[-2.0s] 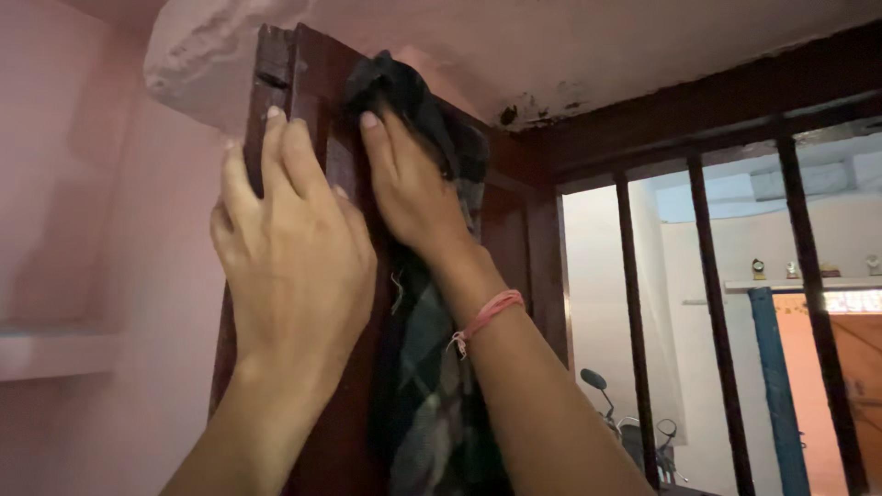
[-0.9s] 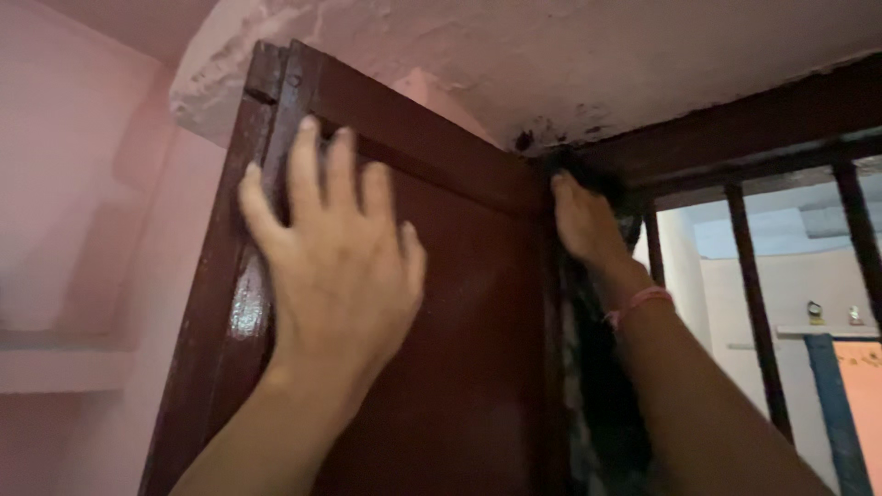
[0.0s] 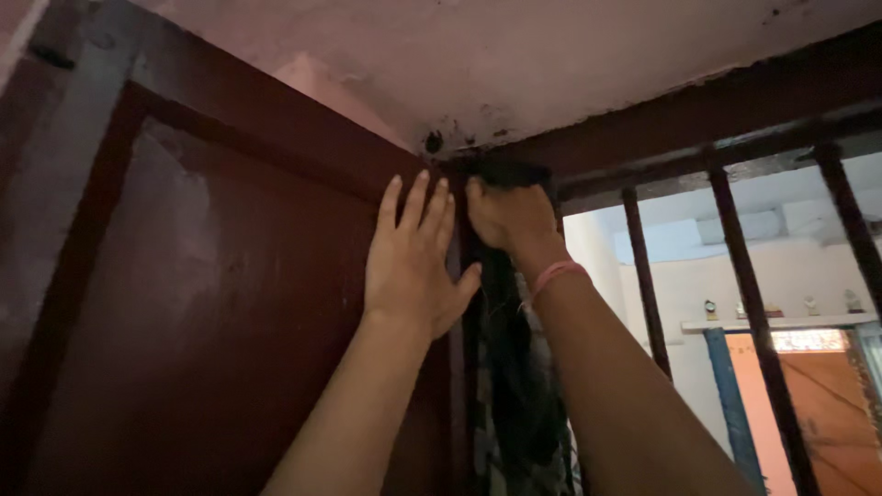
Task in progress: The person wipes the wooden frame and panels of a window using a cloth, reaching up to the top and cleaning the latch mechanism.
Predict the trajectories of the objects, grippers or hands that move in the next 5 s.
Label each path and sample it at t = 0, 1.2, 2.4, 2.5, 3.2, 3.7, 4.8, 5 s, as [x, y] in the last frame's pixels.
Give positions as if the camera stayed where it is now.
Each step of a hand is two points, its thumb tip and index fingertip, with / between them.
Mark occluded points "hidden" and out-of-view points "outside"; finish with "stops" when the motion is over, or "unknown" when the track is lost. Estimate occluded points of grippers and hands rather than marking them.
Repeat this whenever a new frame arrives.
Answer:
dark plaid cloth: [518, 338] [584, 331] [738, 314] [721, 311] [739, 318] [832, 317] outside outside
left hand: [478, 269]/[450, 194] [491, 263]/[461, 194] [645, 231]/[610, 165] [684, 216]/[659, 147] [695, 238]/[658, 141] [747, 204]/[657, 149] outside/[839, 94] outside/[839, 93]
right hand: [473, 188]/[482, 198] [542, 182]/[552, 168] [679, 181]/[688, 151] [676, 186]/[678, 152] [680, 194]/[690, 140] [774, 174]/[775, 119] outside outside

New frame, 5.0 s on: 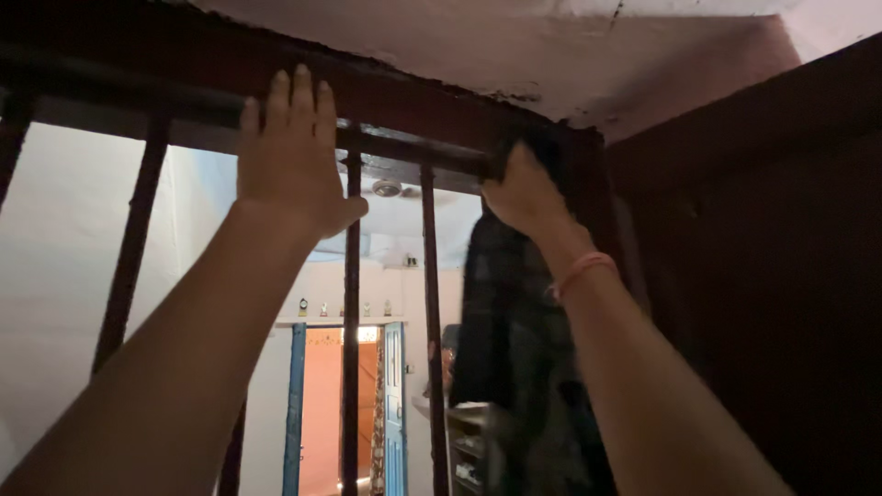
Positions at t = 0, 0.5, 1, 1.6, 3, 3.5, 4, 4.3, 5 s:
dark plaid cloth: [517, 324] [552, 301] [546, 319] [349, 315] [161, 298] [239, 397] [232, 471] outside outside
left hand: [360, 205]/[320, 83] [358, 212]/[324, 86] [368, 209]/[315, 85] [286, 214]/[234, 108] [180, 219]/[141, 166] [172, 296]/[106, 221] [205, 487]/[171, 413] outside outside
right hand: [487, 182]/[509, 153] [506, 165]/[520, 173] [506, 185]/[521, 151] [334, 172]/[330, 118] [78, 153]/[48, 70] [226, 266]/[181, 237] [208, 290]/[169, 251] [197, 286]/[157, 244] outside/[182, 495]

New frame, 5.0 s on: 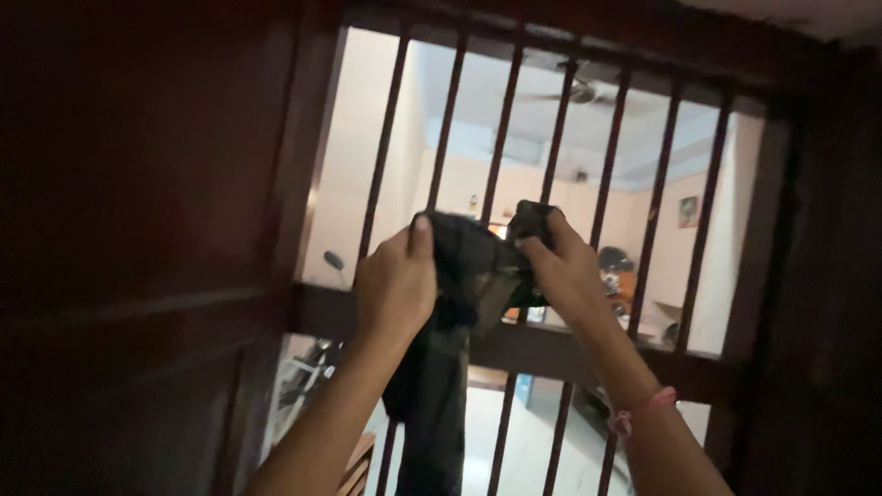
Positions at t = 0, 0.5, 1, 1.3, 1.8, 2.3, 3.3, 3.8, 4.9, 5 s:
dark plaid cloth: [452, 310] [436, 354] outside outside outside outside outside outside outside outside
left hand: [423, 220]/[426, 246] [407, 228]/[401, 253] [356, 231]/[336, 252] [236, 234]/[206, 309] outside outside outside outside outside outside
right hand: [526, 242]/[530, 236] [511, 333]/[509, 314] [390, 414]/[385, 414] [194, 486]/[263, 426] [68, 367]/[47, 395] [65, 375]/[59, 398] outside outside outside outside

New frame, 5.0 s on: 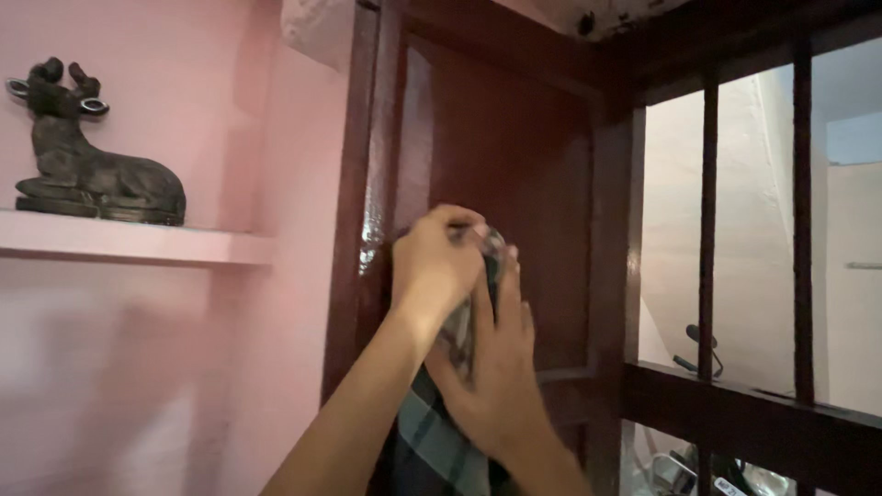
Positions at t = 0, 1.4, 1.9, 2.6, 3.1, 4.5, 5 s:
dark plaid cloth: [444, 393] [436, 217] [431, 207] [514, 220] [558, 212] [616, 220] [596, 269]
brown wooden window shutter: [482, 276] [472, 202] [473, 198] [471, 200] [501, 174] [501, 168] [485, 169]
left hand: [479, 222]/[478, 220] [395, 108]/[366, 127] [390, 113]/[364, 137] [403, 115]/[357, 132] [490, 100]/[413, 26] [484, 101]/[426, 29] [472, 106]/[415, 34]
right hand: [430, 340]/[484, 258] [414, 69]/outside [439, 54]/outside [551, 86]/[571, 23] [566, 84]/[559, 8] [645, 83]/[653, 41] [629, 156]/[654, 123]

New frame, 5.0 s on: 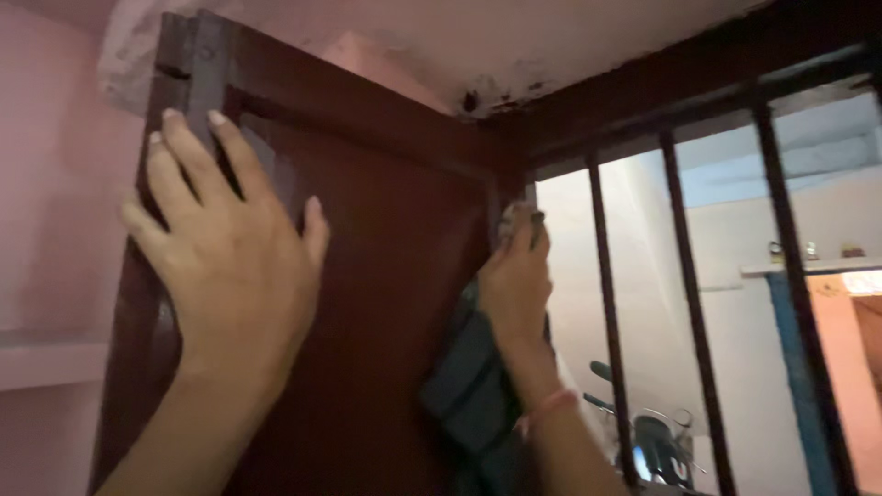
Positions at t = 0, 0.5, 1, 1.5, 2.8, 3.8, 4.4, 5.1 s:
dark plaid cloth: [482, 365] [490, 363] [483, 358] [344, 374] [227, 358] outside outside outside
brown wooden window shutter: [324, 282] [343, 300] [342, 319] [305, 331] [294, 339] [314, 444] [288, 479] outside
left hand: [308, 203]/[211, 117] [314, 221]/[224, 129] [278, 228]/[214, 135] [216, 251]/[70, 170] outside/[187, 242] [11, 420]/[174, 360] outside/[172, 371] [41, 444]/[175, 386]
right hand: [503, 241]/[523, 207] [491, 226]/[497, 178] [482, 214]/[482, 176] [324, 194]/[325, 132] [115, 108]/[119, 58] [111, 485]/[99, 400] [180, 262]/[152, 208] outside

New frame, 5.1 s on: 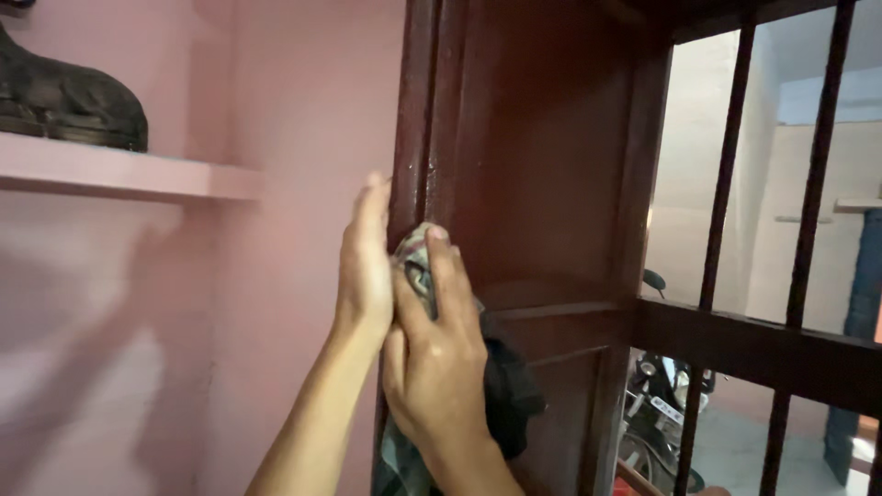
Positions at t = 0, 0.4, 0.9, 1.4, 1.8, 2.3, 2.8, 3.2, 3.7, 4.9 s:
dark plaid cloth: [462, 379] [450, 349] [455, 244] [484, 158] [498, 156] [532, 180] [571, 219] [560, 247] [610, 195] [534, 182]
brown wooden window shutter: [517, 262] [526, 228] [525, 160] [536, 122] [539, 124] [537, 124] [549, 119] [550, 119] [554, 99] [579, 114]
left hand: [368, 179]/[404, 173] [435, 154]/[398, 110] [441, 77]/[385, 55] [460, 52]/[394, 23] [449, 51]/[402, 35] [527, 68]/outside [532, 74]/[506, 1] [522, 71]/[503, 19] [547, 79]/[531, 30] [524, 54]/[523, 34]
right hand: [404, 318]/[399, 260] [397, 244]/[431, 184] [454, 78]/[462, 40] outside outside [596, 32]/[599, 8] [617, 81]/[629, 55] [598, 145]/[612, 122] [632, 34]/[636, 18] [515, 27]/outside

